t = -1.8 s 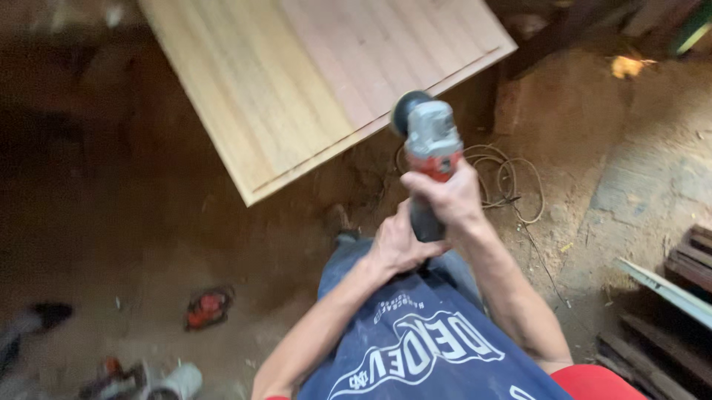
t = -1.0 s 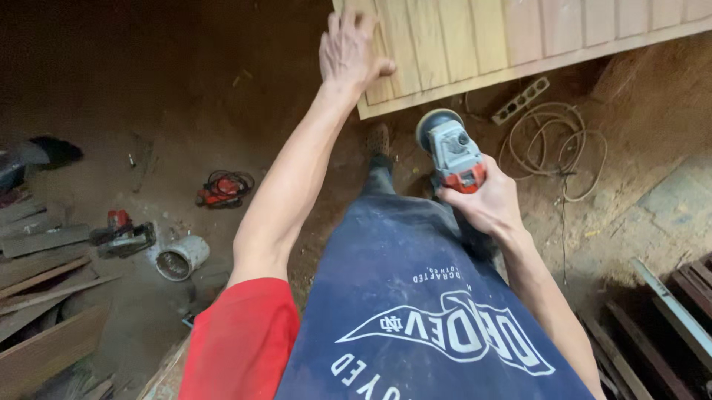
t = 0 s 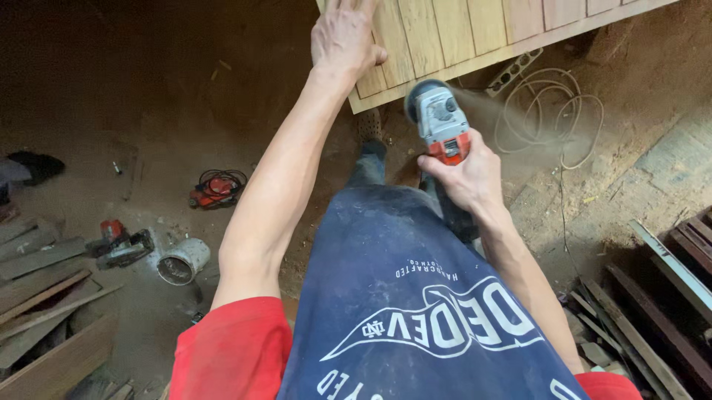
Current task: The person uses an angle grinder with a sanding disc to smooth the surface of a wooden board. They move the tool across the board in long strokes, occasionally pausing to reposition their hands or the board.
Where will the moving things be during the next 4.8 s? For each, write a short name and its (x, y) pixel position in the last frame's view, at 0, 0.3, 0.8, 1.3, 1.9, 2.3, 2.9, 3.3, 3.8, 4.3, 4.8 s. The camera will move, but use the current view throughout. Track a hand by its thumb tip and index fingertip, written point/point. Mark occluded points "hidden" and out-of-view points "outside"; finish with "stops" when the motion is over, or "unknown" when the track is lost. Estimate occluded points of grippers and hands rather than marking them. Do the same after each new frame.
red and grey angle grinder: (447, 150) (480, 140) (417, 157) (500, 133) (399, 162) (487, 142) (560, 138) (589, 132) (621, 159) (571, 163) (567, 153)
left hand: (380, 56)/outside (379, 58)/outside (380, 59)/outside (384, 63)/outside (384, 63)/outside (388, 68)/(380, 7) (407, 86)/(359, 32) (389, 86)/(316, 43) (392, 91)/(368, 57) (444, 69)/(422, 14) (444, 76)/(424, 21)
right hand: (421, 161)/(455, 133) (454, 147)/(484, 130) (396, 171)/(427, 136) (473, 140)/(502, 125) (383, 183)/(410, 140) (463, 156)/(494, 135) (539, 154)/(564, 127) (567, 149)/(596, 121) (598, 177)/(612, 148) (542, 180)/(569, 147) (543, 170)/(569, 141)

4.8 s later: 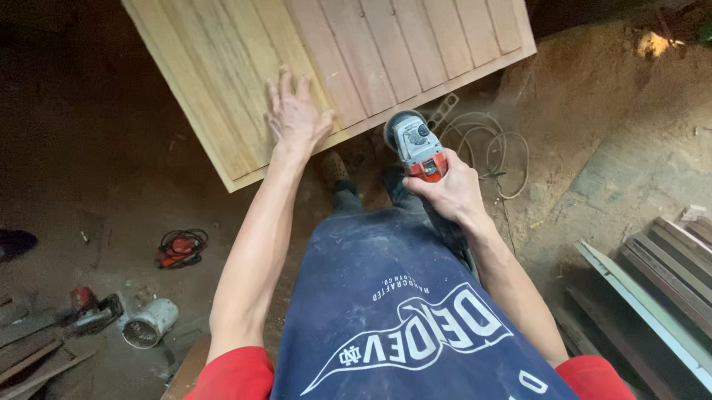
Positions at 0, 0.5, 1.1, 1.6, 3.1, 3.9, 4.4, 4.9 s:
red and grey angle grinder: (427, 168) (483, 143) (454, 154) (522, 124) (444, 156) (539, 121) (420, 164) (520, 126)
left hand: (331, 116)/(305, 75) (348, 112)/(282, 79) (349, 117)/(286, 82) (346, 117)/(283, 84) (368, 109)/(303, 76) (363, 112)/(301, 77) (366, 111)/(302, 76) (359, 112)/(295, 79)
right hand: (408, 183)/(430, 158) (459, 152)/(484, 136) (435, 170)/(460, 147) (496, 132)/(519, 118) (425, 173)/(452, 140) (515, 128)/(533, 115) (405, 185)/(426, 152) (496, 135)/(514, 119)

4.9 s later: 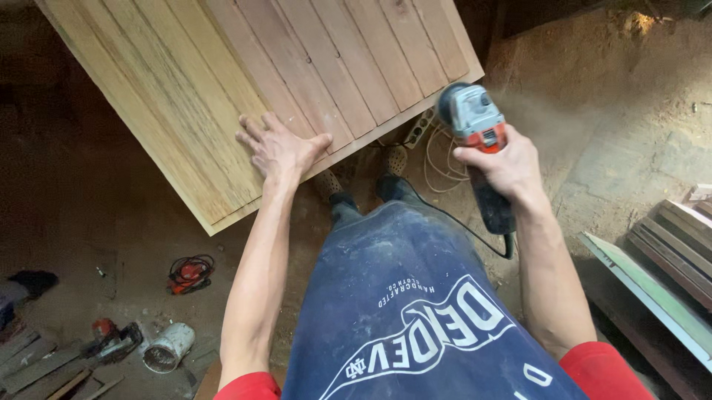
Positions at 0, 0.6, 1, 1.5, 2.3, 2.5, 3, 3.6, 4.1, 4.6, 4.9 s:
red and grey angle grinder: (484, 142) (421, 170) (426, 170) (489, 147) (381, 198) (405, 184) (414, 181) (416, 173) (481, 138) (421, 170) (353, 201)
left hand: (327, 141)/(261, 116) (327, 139)/(264, 116) (320, 134)/(269, 114) (316, 135)/(263, 111) (308, 136)/(296, 107) (308, 134)/(297, 103) (318, 145)/(292, 109) (322, 143)/(291, 108) (310, 147)/(277, 119) (291, 134)/(275, 110) (292, 131)/(280, 105)
right hand: (460, 155)/(479, 134) (403, 188)/(430, 153) (406, 187)/(431, 153) (464, 155)/(487, 138) (363, 217)/(387, 180) (384, 200)/(411, 171) (392, 194)/(417, 173) (396, 188)/(422, 163) (460, 147)/(478, 132) (401, 183)/(423, 162) (336, 222)/(356, 185)

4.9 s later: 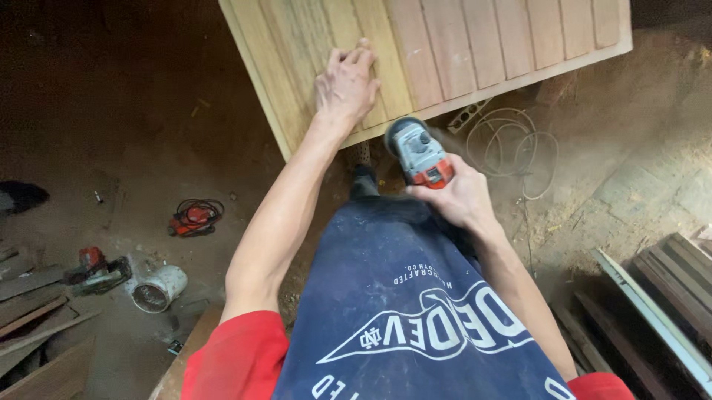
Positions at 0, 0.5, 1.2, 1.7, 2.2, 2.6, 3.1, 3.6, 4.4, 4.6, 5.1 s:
red and grey angle grinder: (432, 173) (433, 176) (423, 176) (332, 209) (370, 195) (296, 214) (314, 209) (303, 211) (397, 198) (431, 190) (500, 171)
left hand: (376, 85)/(372, 54) (378, 93)/(372, 55) (343, 100)/(332, 57) (337, 112)/(336, 69) (330, 110)/(327, 71) (329, 108)/(324, 67) (328, 109)/(326, 69) (330, 110)/(327, 69) (339, 119)/(340, 80) (344, 125)/(334, 81) (350, 127)/(305, 82)
right hand: (410, 191)/(435, 158) (410, 191)/(438, 162) (401, 189)/(428, 168) (312, 228)/(344, 187) (345, 202)/(376, 187) (274, 235)/(306, 195) (291, 223)/(325, 193) (280, 231)/(315, 193) (372, 208)/(402, 189) (404, 200)/(434, 182) (474, 176)/(501, 164)

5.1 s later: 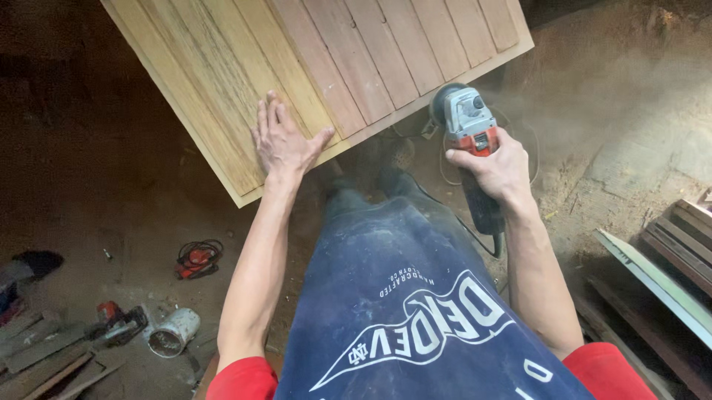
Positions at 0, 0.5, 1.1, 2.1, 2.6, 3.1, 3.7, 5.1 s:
red and grey angle grinder: (475, 147) (410, 174) (465, 136) (436, 148) (520, 106) (538, 111) (503, 136) (522, 185)
two-tone slatted wooden board: (306, 64) (306, 64) (306, 64) (306, 64) (306, 64) outside outside (401, 8)
left hand: (329, 133)/(278, 99) (353, 122)/(297, 91) (332, 119)/(261, 104) (326, 123)/(250, 112) (330, 118)/(256, 103) (259, 101)/(214, 105) (298, 113)/(291, 142) (183, 54)/(190, 95)
right hand: (451, 155)/(475, 140) (395, 196)/(419, 162) (443, 153)/(469, 134) (421, 169)/(443, 141) (498, 117)/(515, 102) (586, 99)/(543, 89) (513, 142)/(492, 123) (538, 191)/(520, 150)

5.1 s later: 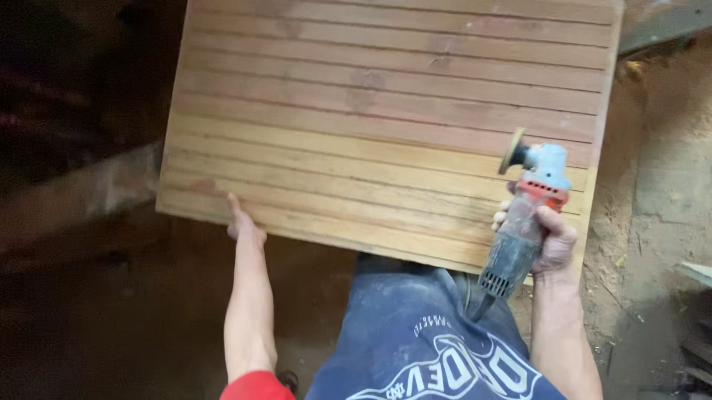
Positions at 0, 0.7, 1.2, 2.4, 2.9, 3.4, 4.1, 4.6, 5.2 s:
red and grey angle grinder: (528, 214) (497, 193) (464, 159) (312, 127) (270, 85) (367, 33) (308, 56) (250, 85) (198, 110)
two-tone slatted wooden board: (384, 122) (382, 159) (375, 143) (390, 133) stops
left hand: (233, 195)/(237, 225) (274, 283)/(286, 281) (300, 287)/(307, 294) (359, 195)/(343, 177) (235, 161)/(192, 162) (234, 156)/(190, 160) (252, 158)/(206, 160) (254, 163)/(219, 157) (246, 166)/(216, 157)
right hand: (542, 213)/(514, 188) (510, 182)/(484, 166) (495, 125)/(451, 135) (286, 140)/(302, 124) (246, 92)/(275, 66) (342, 33)/(363, 17) (283, 59)/(302, 43) (226, 90)/(243, 73) (175, 121)/(195, 98)

